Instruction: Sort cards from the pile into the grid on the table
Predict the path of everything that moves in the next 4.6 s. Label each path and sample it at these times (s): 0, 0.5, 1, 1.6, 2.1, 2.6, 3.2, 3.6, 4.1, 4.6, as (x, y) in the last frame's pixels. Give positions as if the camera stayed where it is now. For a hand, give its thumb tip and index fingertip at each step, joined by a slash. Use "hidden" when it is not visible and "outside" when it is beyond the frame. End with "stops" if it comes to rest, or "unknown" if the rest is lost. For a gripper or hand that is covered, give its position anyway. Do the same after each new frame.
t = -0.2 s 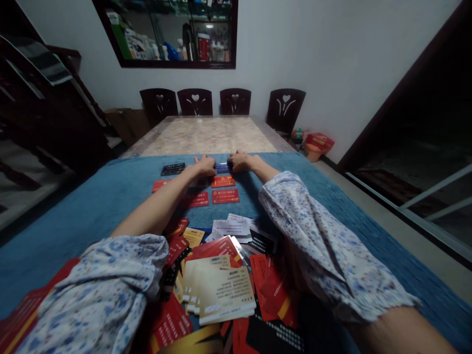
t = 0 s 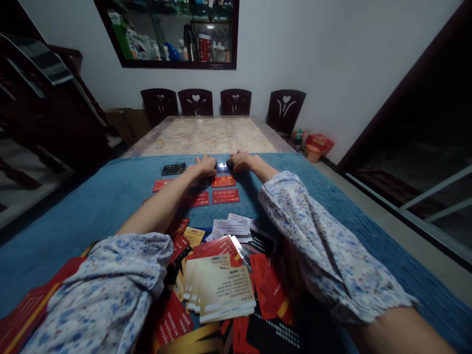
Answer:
left hand: (215, 175)/(216, 171) (213, 175)/(215, 171) (207, 174)/(212, 169) (190, 189)/(195, 190) (172, 207)/(178, 208) (166, 225)/(171, 227) (175, 225)/(178, 227) (180, 222)/(182, 223) (189, 224)/(194, 223) (197, 229)/(200, 222)
right hand: (233, 172)/(228, 166) (234, 172)/(226, 164) (232, 171)/(227, 167) (221, 184)/(216, 185) (202, 206)/(195, 207) (190, 225)/(186, 221) (185, 224)/(185, 215) (190, 219)/(186, 217) (211, 210)/(204, 210) (218, 211)/(213, 213)

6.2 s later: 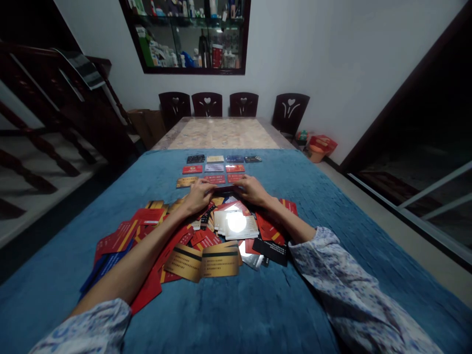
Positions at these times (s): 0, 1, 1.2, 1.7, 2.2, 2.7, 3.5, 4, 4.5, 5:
red card with pale text: (223, 189) (223, 188) (222, 188) (223, 187) (223, 186) (222, 186) (217, 180) stops
left hand: (212, 192)/(219, 190) (213, 194)/(218, 182) (213, 194)/(218, 183) (212, 196)/(218, 181) (214, 196)/(218, 183) (212, 195)/(217, 181) (208, 187)/(211, 180) stops
right hand: (234, 189)/(231, 191) (236, 192)/(227, 181) (236, 192)/(227, 181) (234, 192)/(226, 179) (233, 194)/(228, 179) (231, 194)/(227, 179) (228, 186)/(225, 179) (223, 185)/(221, 178) stops

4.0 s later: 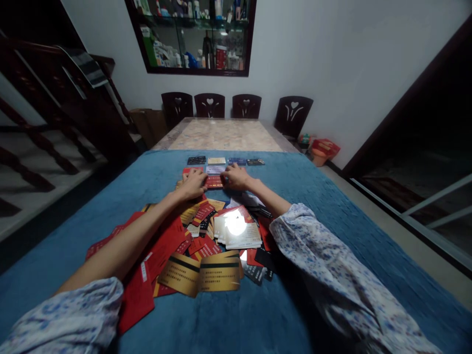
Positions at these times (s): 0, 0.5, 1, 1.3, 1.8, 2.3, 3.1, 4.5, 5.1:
left hand: (204, 189)/(209, 181) (205, 188)/(209, 182) (206, 189)/(208, 183) (205, 189)/(207, 185) (205, 188)/(208, 184) (204, 190)/(210, 186) (228, 206)/(229, 199) (231, 237)/(232, 233) (226, 232)/(232, 227)
right hand: (224, 188)/(222, 181) (224, 188)/(222, 182) (224, 188)/(223, 182) (225, 188)/(223, 183) (225, 188)/(223, 182) (226, 184)/(223, 178) (242, 202)/(238, 197) (251, 236)/(243, 223) (250, 221)/(248, 220)

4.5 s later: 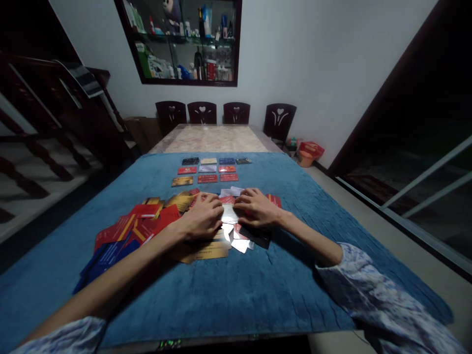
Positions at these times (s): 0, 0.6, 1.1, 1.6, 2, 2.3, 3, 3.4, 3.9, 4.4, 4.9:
black card with gold lettering: hidden hidden hidden (231, 212) (231, 214) (232, 212) (232, 205) (231, 198) (232, 197) (235, 194) (238, 190)
left hand: (221, 221)/(222, 219) (217, 218)/(222, 214) (219, 215)/(223, 214) (223, 215)/(227, 213) (225, 215)/(226, 214) (222, 211)/(228, 210) (219, 201)/(225, 202) (219, 199)/(227, 191) (219, 201)/(227, 193) (221, 201)/(229, 187) (226, 197)/(231, 185)
right hand: (238, 220)/(232, 211) (238, 209)/(237, 209) (238, 211)/(237, 211) (238, 208)/(238, 211) (240, 211)/(238, 212) (242, 206)/(237, 210) (242, 196)/(238, 194) (242, 195)/(239, 192) (243, 202)/(237, 191) (244, 201)/(239, 185) (248, 197)/(242, 181)

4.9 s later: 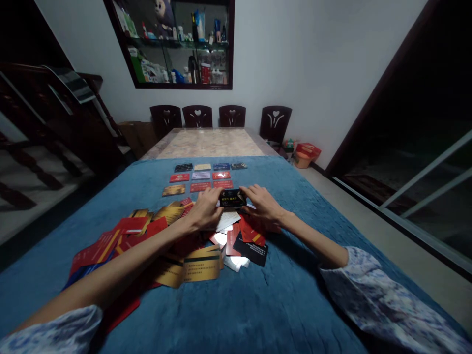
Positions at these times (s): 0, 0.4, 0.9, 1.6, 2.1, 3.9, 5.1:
black card with gold lettering: (232, 199) (236, 193) (240, 185) (242, 169) (241, 166) stops
left hand: (219, 208)/(225, 193) (226, 203)/(231, 189) (230, 194)/(234, 184) (234, 179)/(236, 173) (234, 172)/(236, 168) (233, 170)/(236, 166) (244, 187)/(252, 186)
right hand: (243, 206)/(237, 189) (246, 201)/(240, 186) (250, 193)/(244, 181) (251, 178)/(245, 169) (248, 171)/(245, 164) (248, 169)/(244, 164) (264, 183)/(260, 185)

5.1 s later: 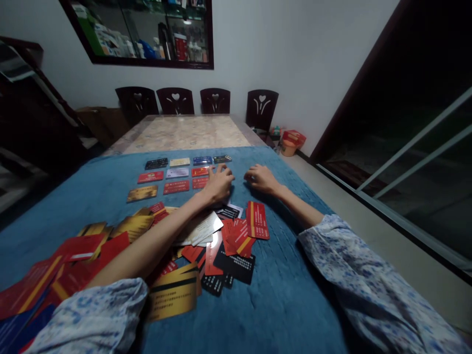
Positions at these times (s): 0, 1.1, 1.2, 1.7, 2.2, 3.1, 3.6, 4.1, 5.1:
red card with gold stripe: (257, 219) (259, 223) (259, 223) (259, 220) (258, 216) (256, 206) (257, 204) (255, 203) (253, 199)
left hand: (227, 186)/(236, 183) (247, 215)/(265, 214) (248, 216)/(265, 215) (245, 217)/(253, 212) (243, 216)/(249, 213) (237, 206)/(247, 210) (239, 200)/(249, 196) (236, 201)/(246, 200) (234, 203)/(244, 196)
right hand: (249, 179)/(245, 181) (262, 202)/(259, 204) (262, 202)/(259, 205) (258, 211)/(257, 210) (257, 224)/(255, 213) (263, 205)/(259, 208) (264, 200)/(258, 198) (264, 201)/(258, 197) (263, 203)/(255, 191)

